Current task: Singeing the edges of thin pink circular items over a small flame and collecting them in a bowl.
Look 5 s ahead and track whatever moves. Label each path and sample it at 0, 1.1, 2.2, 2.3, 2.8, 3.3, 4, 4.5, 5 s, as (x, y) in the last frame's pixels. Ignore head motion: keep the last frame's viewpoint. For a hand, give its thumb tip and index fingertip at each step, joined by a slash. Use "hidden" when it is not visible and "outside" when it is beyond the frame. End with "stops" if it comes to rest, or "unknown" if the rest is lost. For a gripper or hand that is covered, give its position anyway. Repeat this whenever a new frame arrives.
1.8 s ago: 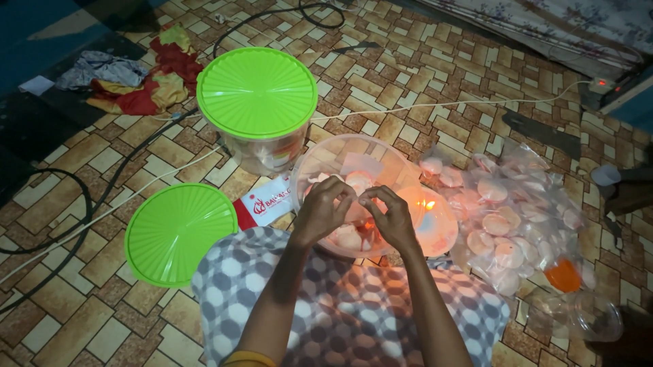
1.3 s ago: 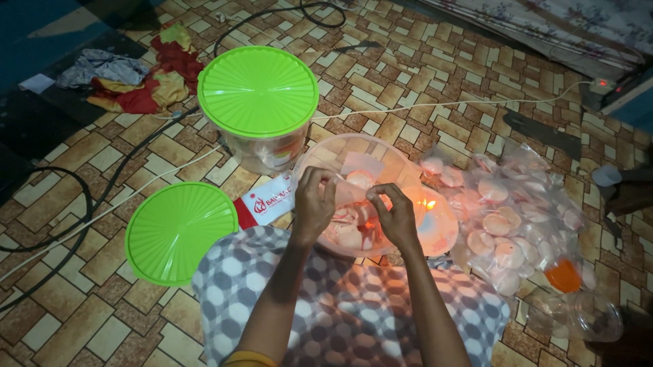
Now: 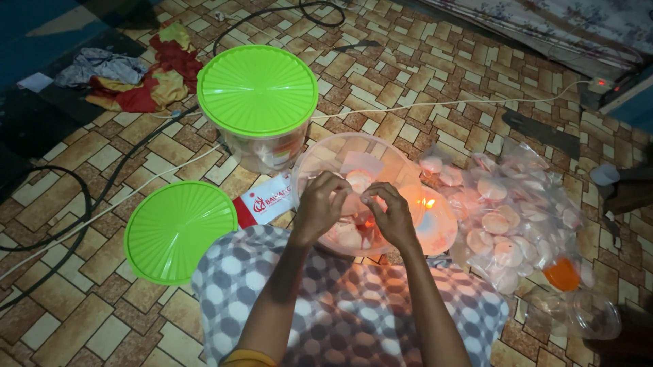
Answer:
small clear plastic bag of pink crackers: (353, 205) (357, 203) (351, 200) (349, 198) (346, 195) (353, 202) (350, 201) (349, 191) (352, 204)
left hand: (348, 192)/(350, 188) (350, 197)/(352, 192) (345, 188)/(347, 184) (342, 184)/(344, 182) (337, 179)/(336, 177) (346, 193)/(349, 189) (345, 185)/(347, 184) (332, 175)/(335, 179) (350, 189)/(351, 188)
right hand: (364, 200)/(363, 197) (367, 197)/(365, 188) (363, 201)/(362, 198) (364, 201)/(363, 197) (367, 199)/(367, 195) (364, 199)/(366, 188) (366, 198)/(365, 196) (376, 194)/(374, 191) (362, 201)/(362, 196)

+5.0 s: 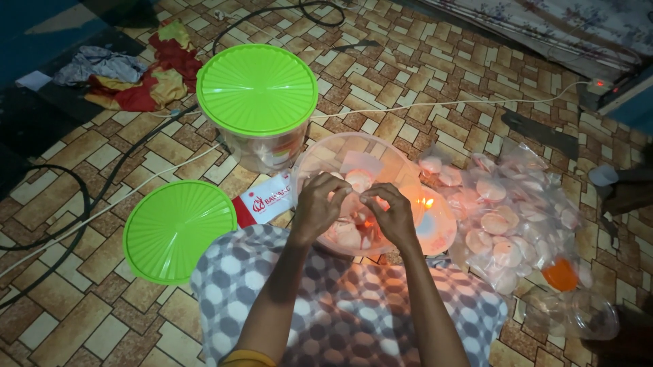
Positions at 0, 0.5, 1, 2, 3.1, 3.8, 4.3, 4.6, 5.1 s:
left hand: (350, 189)/(351, 188) (338, 177)/(339, 178) stops
right hand: (362, 201)/(362, 196) (369, 196)/(367, 194) (370, 195)/(371, 193) (370, 196)/(372, 195) (375, 193)/(375, 192) (383, 187)/(379, 200) (377, 191)/(375, 196) (379, 191)/(376, 196) (378, 189)/(376, 201)

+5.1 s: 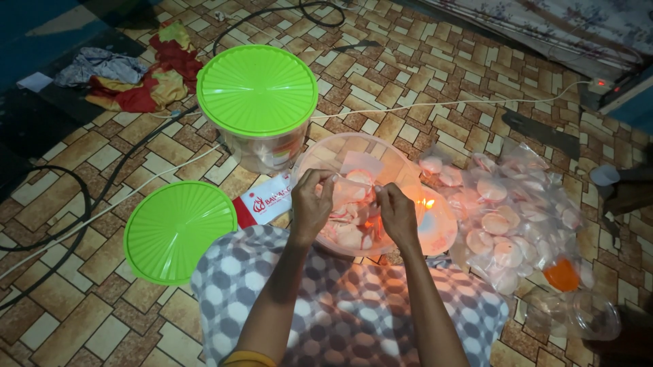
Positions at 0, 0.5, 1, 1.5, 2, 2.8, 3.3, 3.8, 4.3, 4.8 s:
left hand: (336, 177)/(336, 177) (337, 176)/(335, 176) (337, 176)/(335, 177) (337, 178)/(337, 178) (349, 195)/(351, 192) (349, 195)/(352, 192) (347, 190)/(348, 188) (342, 181)/(343, 180) (339, 178)/(339, 177) (338, 177)/(338, 177)
right hand: (378, 189)/(376, 201) (373, 194)/(371, 196) (376, 193)/(370, 191) (377, 192)/(370, 192) (361, 203)/(358, 194) (363, 202)/(362, 198) (367, 198)/(366, 196) (370, 196)/(369, 194) (374, 194)/(372, 193) (374, 192)/(373, 192)

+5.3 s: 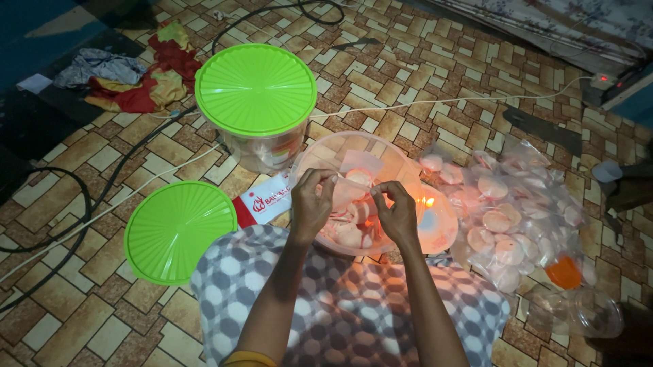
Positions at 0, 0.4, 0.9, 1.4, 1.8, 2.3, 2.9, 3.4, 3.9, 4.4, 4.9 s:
small clear plastic bag of pink crackers: (350, 194) (350, 194) (351, 195) (351, 197) (355, 205) (356, 207) (346, 195) stops
left hand: (336, 176)/(337, 176) (338, 176)/(337, 172) (339, 178)/(338, 177) (344, 183)/(342, 181) (353, 193)/(352, 190) (350, 193)/(351, 192) (334, 176)/(335, 176) (346, 189)/(346, 187) (344, 185)/(345, 183) (338, 180)/(339, 175) (338, 181)/(338, 179)
right hand: (373, 192)/(374, 193) (375, 193)/(374, 193) (376, 191)/(376, 191) (368, 194)/(371, 181) (362, 200)/(361, 194) (364, 199)/(363, 196) (368, 196)/(366, 195) (364, 196)/(370, 180) (367, 196)/(366, 194) (372, 193)/(371, 193) (378, 192)/(376, 190)

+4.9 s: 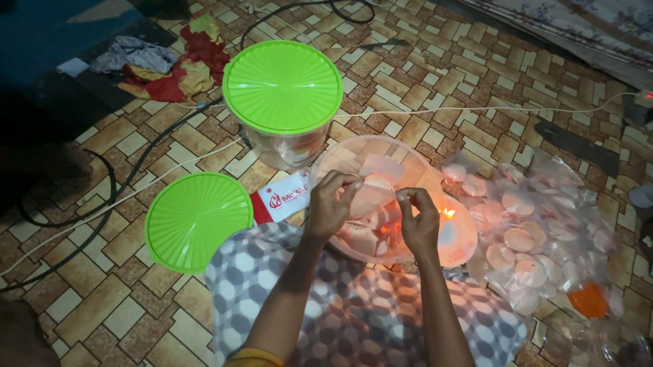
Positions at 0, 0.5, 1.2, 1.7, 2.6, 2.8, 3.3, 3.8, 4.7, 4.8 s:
right hand: (400, 197)/(398, 195) (406, 195)/(402, 195) (389, 197)/(401, 181) (391, 198)/(392, 192) (390, 200)/(396, 187) (391, 201)/(396, 183) (394, 201)/(393, 198) (401, 198)/(403, 188) (405, 194)/(405, 195) (412, 194)/(410, 195)

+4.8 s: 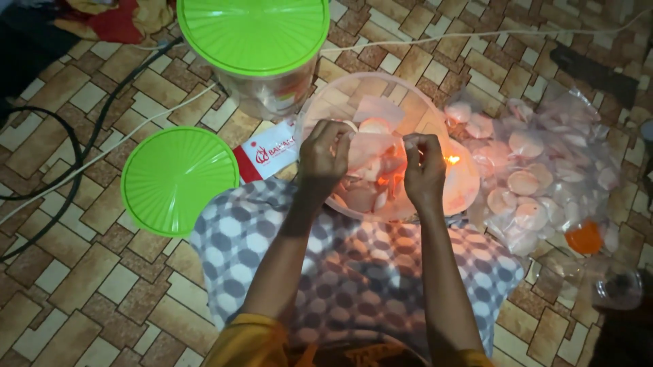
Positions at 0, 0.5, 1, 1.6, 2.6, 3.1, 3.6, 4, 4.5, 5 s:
small clear plastic bag of pink crackers: (374, 152) (373, 164) (370, 157) (371, 160) (425, 148) (584, 163) hidden hidden hidden hidden
left hand: (352, 132)/(354, 133) (363, 153)/(366, 149) (353, 134)/(362, 130) (359, 145)/(360, 142) (352, 138)/(360, 130) (269, 114)/(271, 106) (271, 139)/(272, 141) (280, 138)/(278, 133) (281, 137)/(282, 138) (281, 140)/(281, 139)
right hand: (410, 144)/(409, 145) (384, 156)/(383, 155) (394, 150)/(391, 151) (391, 153)/(387, 154) (511, 137)/(488, 137) (609, 169)/(623, 159) (400, 166)/(402, 157) (376, 167)/(380, 165) stops

